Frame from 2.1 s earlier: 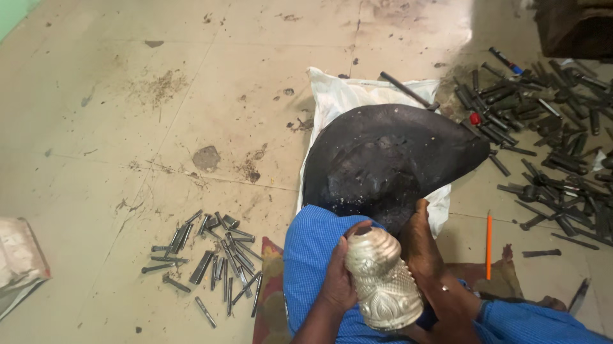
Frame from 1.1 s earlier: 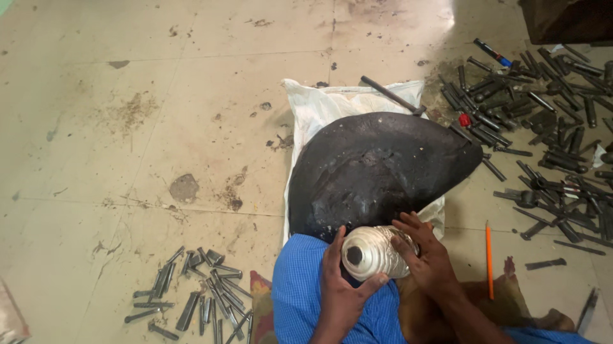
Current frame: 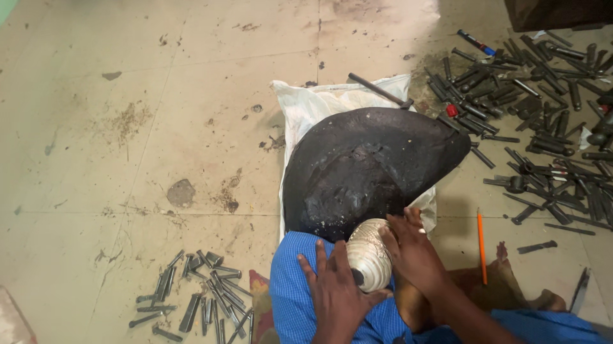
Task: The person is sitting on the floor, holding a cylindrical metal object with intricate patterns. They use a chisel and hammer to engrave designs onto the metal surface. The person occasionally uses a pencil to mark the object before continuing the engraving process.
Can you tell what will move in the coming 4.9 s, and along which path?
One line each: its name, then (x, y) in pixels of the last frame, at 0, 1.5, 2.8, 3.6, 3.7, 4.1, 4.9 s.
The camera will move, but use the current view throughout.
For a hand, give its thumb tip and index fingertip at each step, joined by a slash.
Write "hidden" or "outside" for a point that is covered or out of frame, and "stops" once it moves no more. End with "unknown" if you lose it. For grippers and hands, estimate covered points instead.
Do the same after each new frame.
embossed silver vessel: (370, 255) (371, 249) (372, 235) (378, 242) stops
slim steel chisel: hidden hidden hidden (272, 341) (272, 341) outside outside
left hand: (391, 294)/(338, 244) (389, 294)/(338, 233) (380, 281)/(344, 215) (383, 289)/(345, 226) (342, 274)/(314, 232) (276, 321)/(276, 322) outside
right hand: (383, 232)/(392, 214) (411, 231)/(400, 210) (435, 296)/(432, 273) (378, 251)/(380, 231) (382, 256)/(384, 235) (388, 254)/(389, 233) (383, 237)/(383, 214)

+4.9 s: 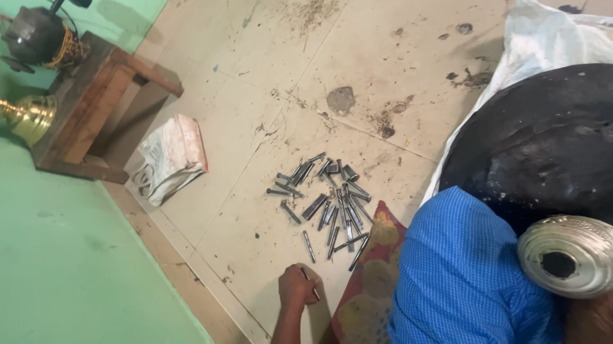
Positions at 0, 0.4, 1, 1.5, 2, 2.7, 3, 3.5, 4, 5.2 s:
slim steel chisel: (310, 284) (348, 276) (444, 256) (612, 220) outside outside outside outside outside hidden
left hand: (320, 278)/(302, 273) (317, 231)/(312, 233) (502, 220)/(502, 207) outside/(610, 230) (610, 232)/outside outside outside outside outside (608, 273)/outside
right hand: (562, 253)/(579, 227) (573, 259)/(591, 231) outside outside outside outside outside outside outside outside

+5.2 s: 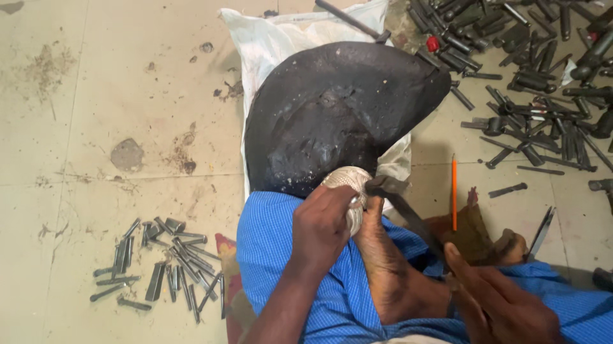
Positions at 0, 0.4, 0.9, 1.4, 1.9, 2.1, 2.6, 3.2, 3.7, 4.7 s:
dark-handled hammer: (414, 222) (441, 215) (436, 184) (445, 158) (410, 191) (403, 201) (421, 212) (443, 207) (436, 164) (408, 185)
slim steel chisel: hidden (332, 176) (343, 172) (347, 175) (348, 181) (345, 180) (337, 176) (328, 172) (340, 169) (344, 179)
left hand: (347, 213)/(352, 194) (338, 179)/(338, 175) (342, 177)/(343, 175) (344, 181)/(343, 177) (343, 194)/(345, 177) (343, 198)/(347, 182) (345, 207)/(349, 182) (337, 180)/(335, 173) (337, 177)/(341, 172) (337, 193)/(342, 173)
right hand: (464, 289)/(461, 256) (478, 282)/(474, 242) (481, 246)/(480, 209) (469, 230)/(467, 180) (462, 257)/(454, 211) (461, 273)/(442, 227) (475, 277)/(468, 239) (486, 273)/(481, 230) (499, 223)/(484, 185) (476, 252)/(459, 212)

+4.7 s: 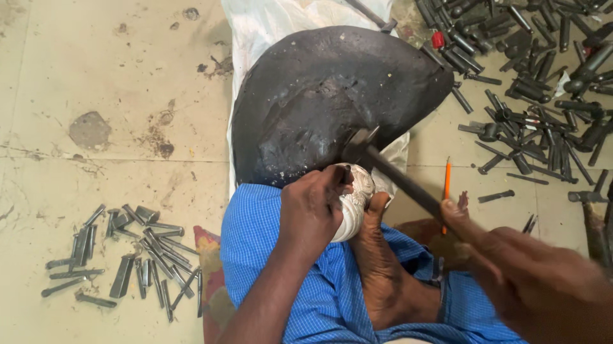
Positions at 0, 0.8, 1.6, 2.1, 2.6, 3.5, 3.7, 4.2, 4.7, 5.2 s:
embossed silver vessel: (351, 202) (351, 202) (350, 195) (332, 204) (328, 204) (329, 209) stops
dark-handled hammer: (410, 188) (412, 213) (440, 244) (417, 245) (394, 240) (422, 225) (450, 204) (440, 185) (425, 167) (503, 74)
slim steel chisel: (345, 178) hidden (316, 173) (267, 194) (253, 219) (240, 186) (284, 197) (325, 174) (333, 174) (338, 173)
left hand: (336, 193)/(344, 171) (339, 203)/(347, 179) (329, 173)/(327, 173) (278, 185)/(281, 189) (268, 216)/(272, 212) (258, 191)/(270, 184) (290, 183)/(291, 179) (332, 183)/(329, 178) (335, 178)/(335, 174) (333, 181)/(339, 177)
right hand: (476, 263)/(460, 220) (466, 283)/(458, 240) (459, 275)/(454, 257) (431, 264)/(423, 251) (401, 253)/(399, 241) (432, 251)/(437, 227) (470, 245)/(478, 218) (480, 245)/(470, 198) (468, 229)/(468, 179) (499, 199)/(492, 154)

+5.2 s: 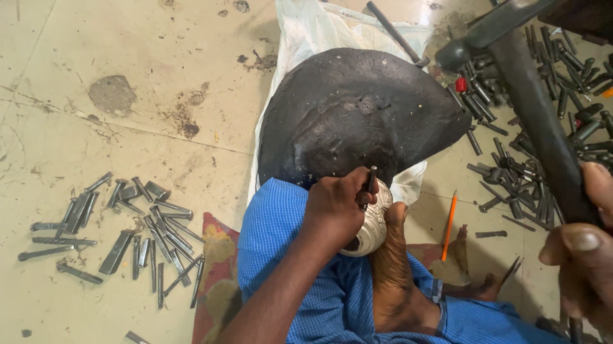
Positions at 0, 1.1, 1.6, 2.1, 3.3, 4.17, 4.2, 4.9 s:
dark-handled hammer: (541, 124) (469, 224) (509, 235) (465, 210) (455, 200) (537, 198) (542, 195) (447, 188)
slim steel chisel: (370, 184) (372, 202) (331, 218) (363, 185) (369, 189) (326, 202) (320, 201) (364, 183)
left hand: (363, 191)/(371, 188) (362, 212)/(370, 195) (344, 206)/(353, 192) (360, 191)/(366, 185) (362, 204)/(366, 188) (342, 200)/(351, 190) (341, 194)/(347, 185) (367, 188)/(366, 183)
right hand: (520, 233)/(516, 192) (521, 296)/(514, 258) (519, 297)/(516, 271) (510, 276)/(509, 240) (514, 260)/(502, 226) (546, 286)/(546, 253) (543, 286)/(542, 251) (513, 243)/(501, 208)

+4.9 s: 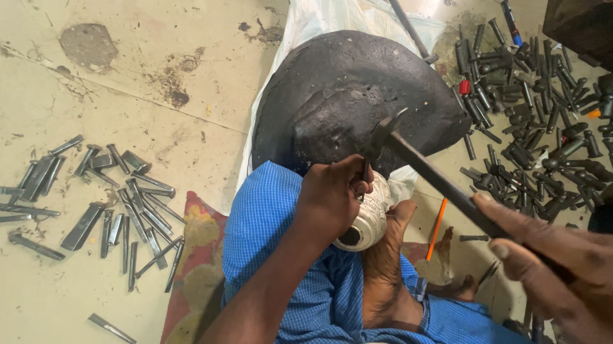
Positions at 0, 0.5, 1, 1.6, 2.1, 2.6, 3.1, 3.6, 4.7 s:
dark-handled hammer: (446, 189) (536, 95) (453, 194) (496, 207) (472, 185) (452, 184) (433, 182) (510, 174) (517, 171)
slim steel chisel: (365, 176) (368, 174) (367, 182) (342, 202) (358, 173) (362, 171) (362, 175) (362, 186) (366, 174)
left hand: (368, 182)/(368, 176) (365, 180)/(368, 176) (359, 195)/(363, 180) (343, 198)/(350, 189) (358, 184)/(360, 175) (361, 180)/(362, 173) (354, 189)/(361, 178) (357, 191)/(359, 183) (363, 184)/(367, 177)
right hand: (506, 251)/(497, 215) (514, 230)/(501, 196) (519, 256)/(509, 222) (528, 281)/(528, 244) (519, 264)/(528, 223) (502, 244)/(503, 205) (515, 248)/(514, 209) (508, 273)/(492, 232) (545, 265)/(552, 227)

